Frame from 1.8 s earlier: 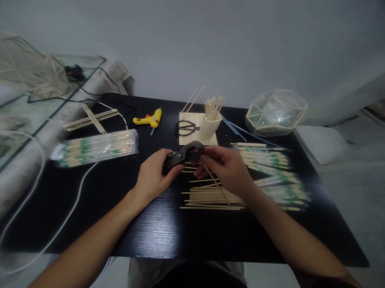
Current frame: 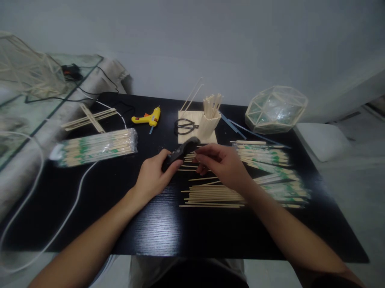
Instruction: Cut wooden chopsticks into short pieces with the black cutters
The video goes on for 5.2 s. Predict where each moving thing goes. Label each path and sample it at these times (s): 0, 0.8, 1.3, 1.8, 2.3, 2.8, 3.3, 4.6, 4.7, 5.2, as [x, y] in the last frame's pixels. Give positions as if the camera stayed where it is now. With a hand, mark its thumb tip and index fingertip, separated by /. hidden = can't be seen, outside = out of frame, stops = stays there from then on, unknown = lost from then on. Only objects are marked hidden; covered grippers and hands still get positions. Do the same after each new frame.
black cutters: [180, 153] [171, 138] [172, 140] [172, 142] [171, 141] [157, 142] [168, 149] [181, 160] stops
wooden chopstick: [217, 174] [213, 168] [216, 170] [217, 172] [227, 160] [197, 158] [200, 170] [210, 165] stops
left hand: [179, 160]/[172, 163] [168, 148]/[169, 159] [170, 150]/[170, 160] [171, 151]/[170, 160] [170, 151]/[171, 159] [172, 151]/[169, 155] [179, 160]/[175, 164] [179, 167]/[179, 161] stops
right hand: [194, 156]/[194, 155] [191, 167]/[187, 169] [199, 173]/[195, 175] [203, 176]/[198, 178] [219, 144]/[216, 152] [196, 163]/[196, 162] [191, 169]/[193, 173] [194, 157]/[198, 166] stops

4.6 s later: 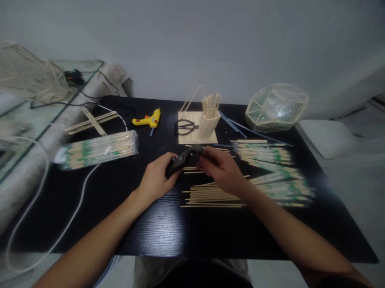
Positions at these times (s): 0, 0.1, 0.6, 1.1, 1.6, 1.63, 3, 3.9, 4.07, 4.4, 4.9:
left hand: [180, 167]/[179, 161] [180, 168]/[179, 161] [180, 167]/[180, 161] [181, 167]/[181, 162] [177, 169]/[173, 172] [177, 169]/[173, 172] [176, 170]/[179, 169] [176, 171]/[177, 172] [176, 172]/[179, 172] [178, 171]/[179, 172] [177, 172]/[175, 175]
right hand: [194, 157]/[198, 166] [194, 157]/[198, 166] [194, 157]/[196, 165] [194, 158]/[197, 166] [194, 158]/[200, 170] [194, 158]/[200, 170] [193, 164]/[200, 178] [194, 165]/[199, 176] [194, 166]/[194, 176] [195, 166]/[193, 175] [195, 160]/[194, 171]

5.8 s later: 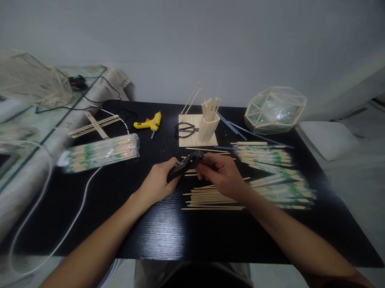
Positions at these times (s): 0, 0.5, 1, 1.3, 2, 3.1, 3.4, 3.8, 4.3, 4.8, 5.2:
left hand: [179, 172]/[179, 175] [180, 173]/[181, 174] [177, 174]/[176, 177] [178, 174]/[176, 177] [177, 173]/[174, 176] [173, 169]/[170, 170] [170, 170]/[169, 168] [170, 171]/[169, 167] [172, 168]/[171, 161] stops
right hand: [193, 166]/[199, 175] [193, 167]/[197, 177] [193, 164]/[197, 174] [193, 163]/[199, 174] [193, 162]/[197, 172] [197, 159]/[201, 167] [199, 161]/[196, 156] [194, 166]/[191, 160] [194, 165]/[193, 162] [197, 164]/[194, 162] [197, 163]/[197, 164]

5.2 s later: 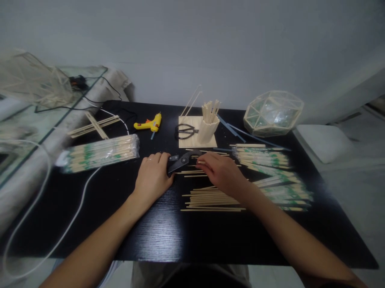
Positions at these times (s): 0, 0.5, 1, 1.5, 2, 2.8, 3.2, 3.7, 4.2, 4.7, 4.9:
black cutters: [179, 162] [178, 162] [173, 154] [181, 160] [182, 161] [182, 162] [181, 162] [154, 146] [167, 147] [136, 140] [135, 138]
wooden chopstick: hidden hidden [216, 160] [214, 178] [216, 181] [218, 185] [219, 186] [218, 186] [198, 188] [189, 152] [188, 160]
left hand: [170, 168]/[169, 160] [171, 168]/[170, 160] [173, 162]/[171, 160] [175, 168]/[174, 160] [172, 170]/[172, 161] [174, 170]/[172, 165] [172, 171]/[171, 168] [169, 149]/[167, 159] [179, 160]/[177, 166] [161, 149]/[157, 148] [162, 150]/[156, 149]
right hand: [197, 164]/[197, 165] [286, 119]/[288, 118] [207, 149]/[208, 152] [197, 157]/[194, 168] [193, 159]/[192, 168] [194, 159]/[192, 169] [194, 159]/[193, 170] [194, 160]/[187, 156] [201, 151]/[204, 150] [205, 151]/[216, 153] [202, 165]/[205, 166]

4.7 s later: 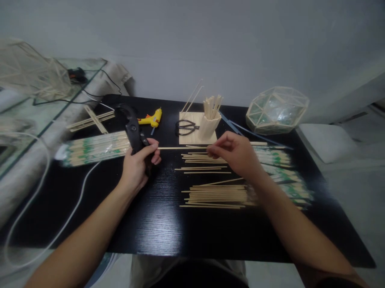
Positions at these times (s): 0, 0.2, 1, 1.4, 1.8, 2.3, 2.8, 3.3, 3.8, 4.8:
black cutters: [135, 134] [134, 132] [167, 147] [164, 147] [151, 139] [177, 141] [171, 143] [168, 145] [171, 144] [180, 153]
wooden chopstick: [189, 148] [188, 156] [199, 168] [200, 165] [201, 159] [194, 162] stops
left hand: [161, 144]/[157, 143] [161, 146]/[155, 144] [176, 160]/[175, 158] [177, 160]/[174, 157] [177, 150]/[172, 146] [197, 156]/[192, 151] [196, 157]/[191, 153] [193, 159]/[189, 156] [193, 158]/[190, 156] [196, 161]/[195, 156]
right hand: [206, 147]/[216, 149] [202, 161]/[205, 162] [206, 171]/[198, 172] [202, 172]/[189, 170] [201, 153]/[197, 156] [191, 166]/[189, 170] [189, 168]/[188, 174] [189, 169]/[188, 175] [188, 169]/[187, 176] [191, 163]/[186, 167]

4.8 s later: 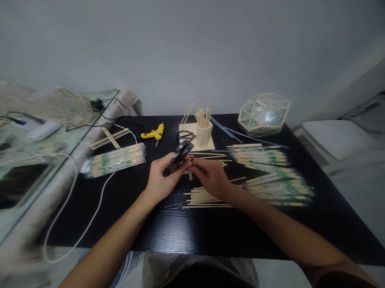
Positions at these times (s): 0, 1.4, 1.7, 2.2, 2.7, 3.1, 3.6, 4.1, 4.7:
black cutters: [177, 158] [175, 162] [175, 162] [175, 162] [174, 162] [173, 162] [174, 162] [171, 160] [156, 146]
wooden chopstick: [189, 166] [189, 166] [189, 166] [189, 166] [188, 167] [188, 166] [189, 167] [188, 165] [190, 153]
wooden chopstick: [190, 173] [191, 173] [191, 173] [190, 173] [190, 174] [190, 173] [191, 174] [191, 174] [199, 175]
left hand: [190, 164]/[190, 160] [157, 166]/[168, 151] [156, 166]/[163, 155] [155, 167]/[163, 157] [155, 167]/[162, 157] [155, 167]/[161, 158] [151, 166]/[161, 158] [150, 165]/[161, 155] [167, 149]/[166, 154]
right hand: [188, 166]/[184, 170] [191, 165]/[188, 171] [191, 166]/[189, 171] [187, 168]/[186, 170] [186, 173]/[185, 174] [186, 173]/[184, 174] [187, 173]/[185, 174] [187, 173]/[188, 176] [201, 178]/[199, 176]

